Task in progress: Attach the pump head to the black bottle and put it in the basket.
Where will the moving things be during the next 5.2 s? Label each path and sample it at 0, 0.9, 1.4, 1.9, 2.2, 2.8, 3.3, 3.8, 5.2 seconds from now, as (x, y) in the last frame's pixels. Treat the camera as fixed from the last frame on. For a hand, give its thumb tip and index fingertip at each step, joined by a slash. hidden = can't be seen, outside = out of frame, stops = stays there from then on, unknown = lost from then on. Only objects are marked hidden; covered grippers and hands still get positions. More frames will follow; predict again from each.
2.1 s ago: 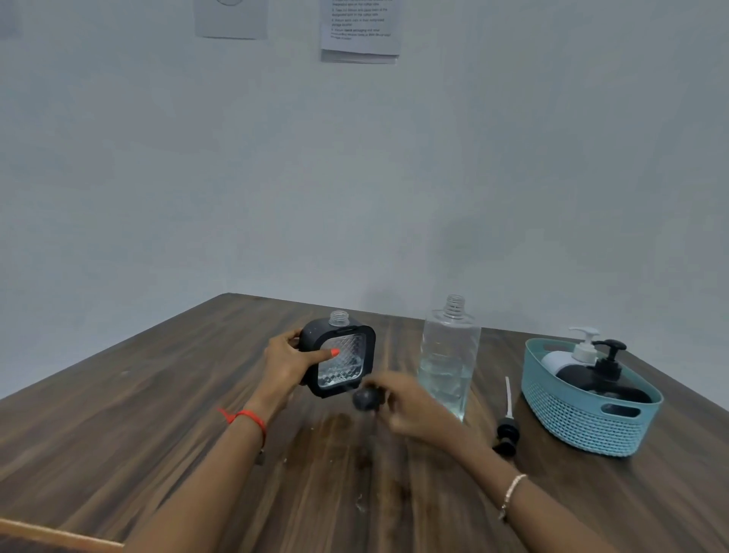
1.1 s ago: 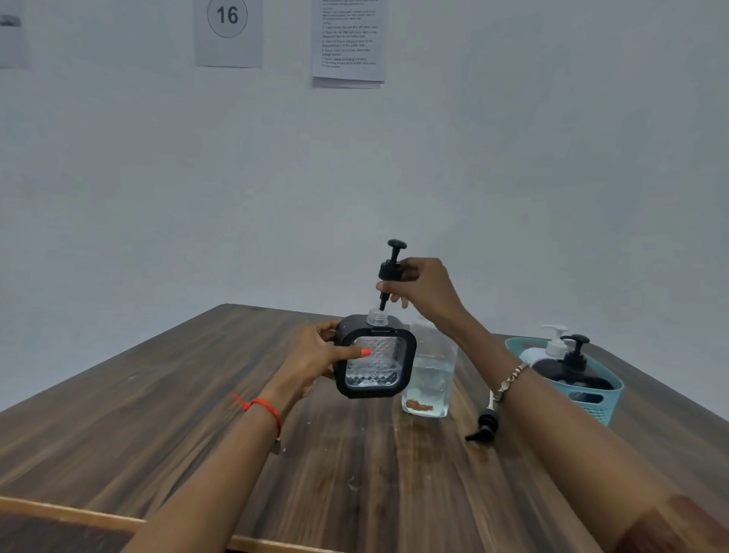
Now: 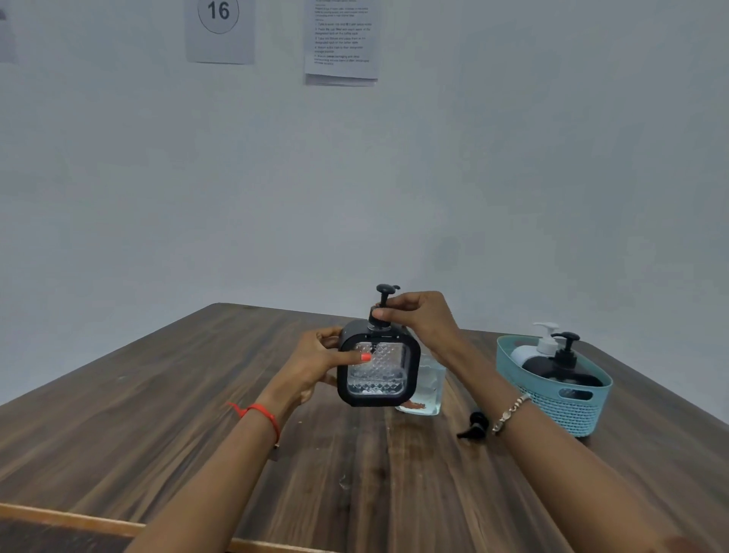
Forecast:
black square bottle with clear window: (378, 365) (380, 364) (384, 364) (384, 365) (383, 366) (384, 371) (405, 375) (463, 381) (536, 309)
black pump head with short tube: (382, 310) (382, 311) (386, 309) (387, 309) (387, 311) (389, 312) (414, 321) (479, 326) (542, 275)
left hand: (370, 359)/(363, 338) (371, 357)/(364, 334) (375, 356)/(367, 334) (376, 357)/(370, 335) (375, 357)/(367, 336) (379, 359)/(364, 338) (402, 364)/(391, 342) (459, 370)/(448, 347) (534, 301)/(520, 285)
right hand: (373, 314)/(379, 307) (384, 324)/(374, 306) (371, 322)/(387, 318) (371, 320)/(382, 314) (378, 328)/(375, 312) (368, 315)/(379, 312) (405, 295)/(407, 309) (471, 308)/(466, 300) (551, 302)/(552, 285)

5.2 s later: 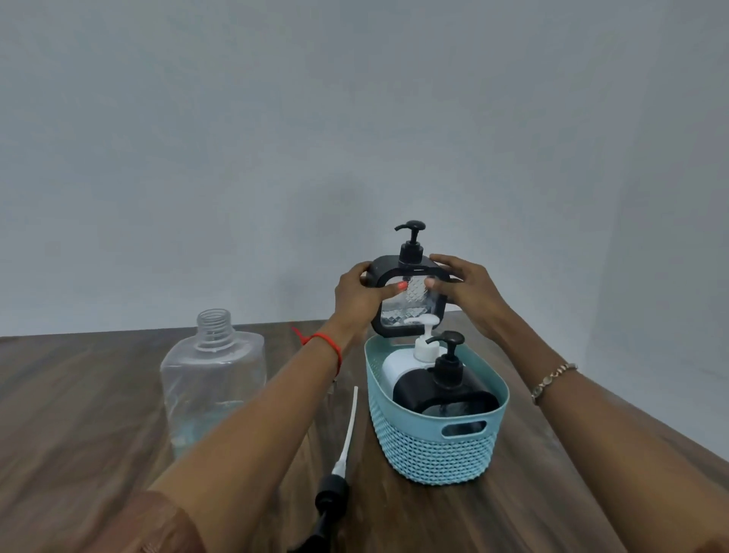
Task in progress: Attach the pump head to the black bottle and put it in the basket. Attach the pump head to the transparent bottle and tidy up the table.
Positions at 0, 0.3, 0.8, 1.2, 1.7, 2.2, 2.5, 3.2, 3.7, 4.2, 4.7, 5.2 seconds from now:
black square bottle with clear window: (409, 296) (412, 315) (397, 336) (392, 345) (378, 357) stops
black pump head with short tube: (411, 246) (417, 276) (414, 310) (407, 327) (401, 332) stops
tall transparent bottle: (214, 385) (214, 385) (214, 385) (214, 385) (214, 385) (214, 385) (214, 385) (223, 427) stops
black pump head with long tube: (331, 493) (331, 493) (331, 493) (331, 493) (331, 493) (332, 495) (321, 410) (306, 67) (233, 229) (224, 301) stops
left hand: (406, 285)/(387, 264) (412, 314)/(393, 296) (410, 343)/(406, 332) (409, 344)/(392, 359) (376, 311)/(356, 298) (216, 319)/(224, 302) (136, 351)/(122, 320) (218, 368)/(184, 320) (219, 373)/(183, 325) (230, 386)/(178, 325) stops
right hand: (427, 283)/(429, 258) (435, 314)/(435, 289) (447, 344)/(417, 332) (453, 346)/(444, 349) (449, 279)/(429, 258) (332, 521)/(297, 491) (310, 440)/(300, 416) (276, 14)/(286, 53) (199, 225)/(217, 234) (165, 310)/(219, 310) (204, 320)/(206, 288) (192, 329)/(202, 298)

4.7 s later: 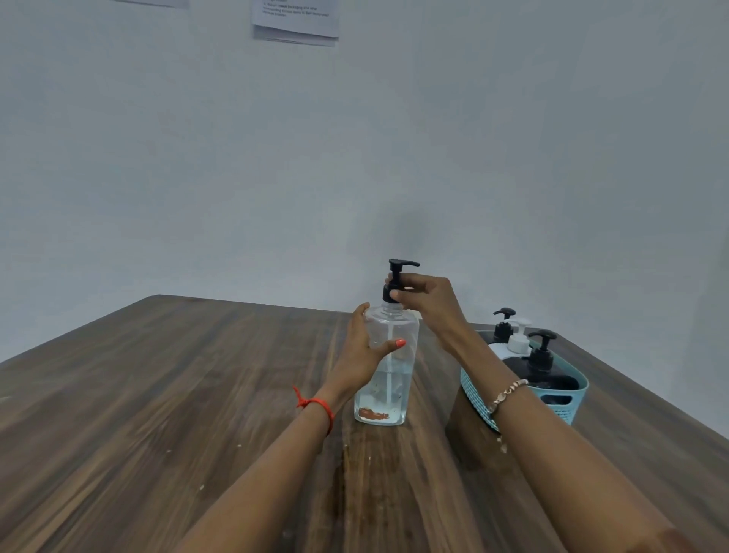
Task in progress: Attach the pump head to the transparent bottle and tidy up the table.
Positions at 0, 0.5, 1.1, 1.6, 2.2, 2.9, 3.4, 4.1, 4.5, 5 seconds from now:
tall transparent bottle: (386, 365) (387, 365) (387, 365) (385, 366) (386, 365) (385, 366) (386, 367) (391, 346) (431, 279) (452, 299)
black pump head with long tube: (394, 288) (394, 289) (394, 289) (392, 292) (395, 290) (394, 288) (394, 291) (400, 277) (436, 226) (458, 255)
left hand: (403, 337)/(368, 299) (405, 336)/(369, 299) (406, 339)/(369, 300) (403, 338)/(367, 300) (404, 339)/(369, 301) (402, 338)/(368, 300) (402, 340)/(372, 305) (384, 335)/(390, 330) (425, 269)/(426, 268) (450, 292)/(442, 287)
right hand: (393, 296)/(391, 278) (386, 300)/(386, 283) (380, 296)/(390, 287) (380, 287)/(392, 288) (381, 298)/(390, 287) (383, 294)/(385, 289) (377, 300)/(389, 287) (401, 333)/(404, 321) (445, 264)/(449, 259) (467, 287)/(467, 281)

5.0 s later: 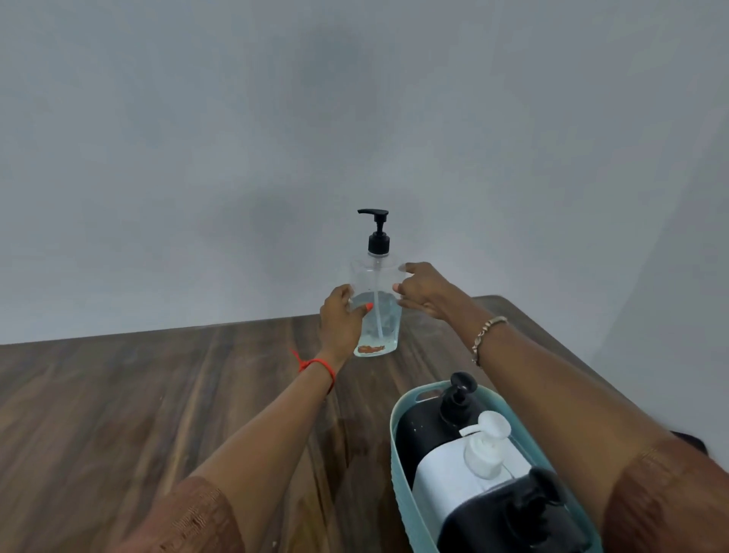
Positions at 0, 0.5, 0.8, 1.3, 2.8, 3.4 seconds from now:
black square bottle with clear window: (431, 429) (431, 429) (431, 429) (431, 429) outside outside
black pump head with short tube: (457, 400) (457, 400) (457, 400) (457, 400) outside outside
tall transparent bottle: (376, 306) (385, 321) (386, 344) (384, 365) stops
black pump head with long tube: (378, 239) (388, 259) (390, 281) (390, 296) stops
teal plastic basket with bottles: (484, 496) (484, 496) (484, 496) (481, 510) outside outside
left hand: (371, 303)/(358, 291) (391, 327)/(370, 309) (390, 346)/(378, 336) outside outside outside
right hand: (395, 294)/(397, 276) (410, 314)/(406, 307) (455, 335)/(456, 339) outside/(577, 528) outside outside

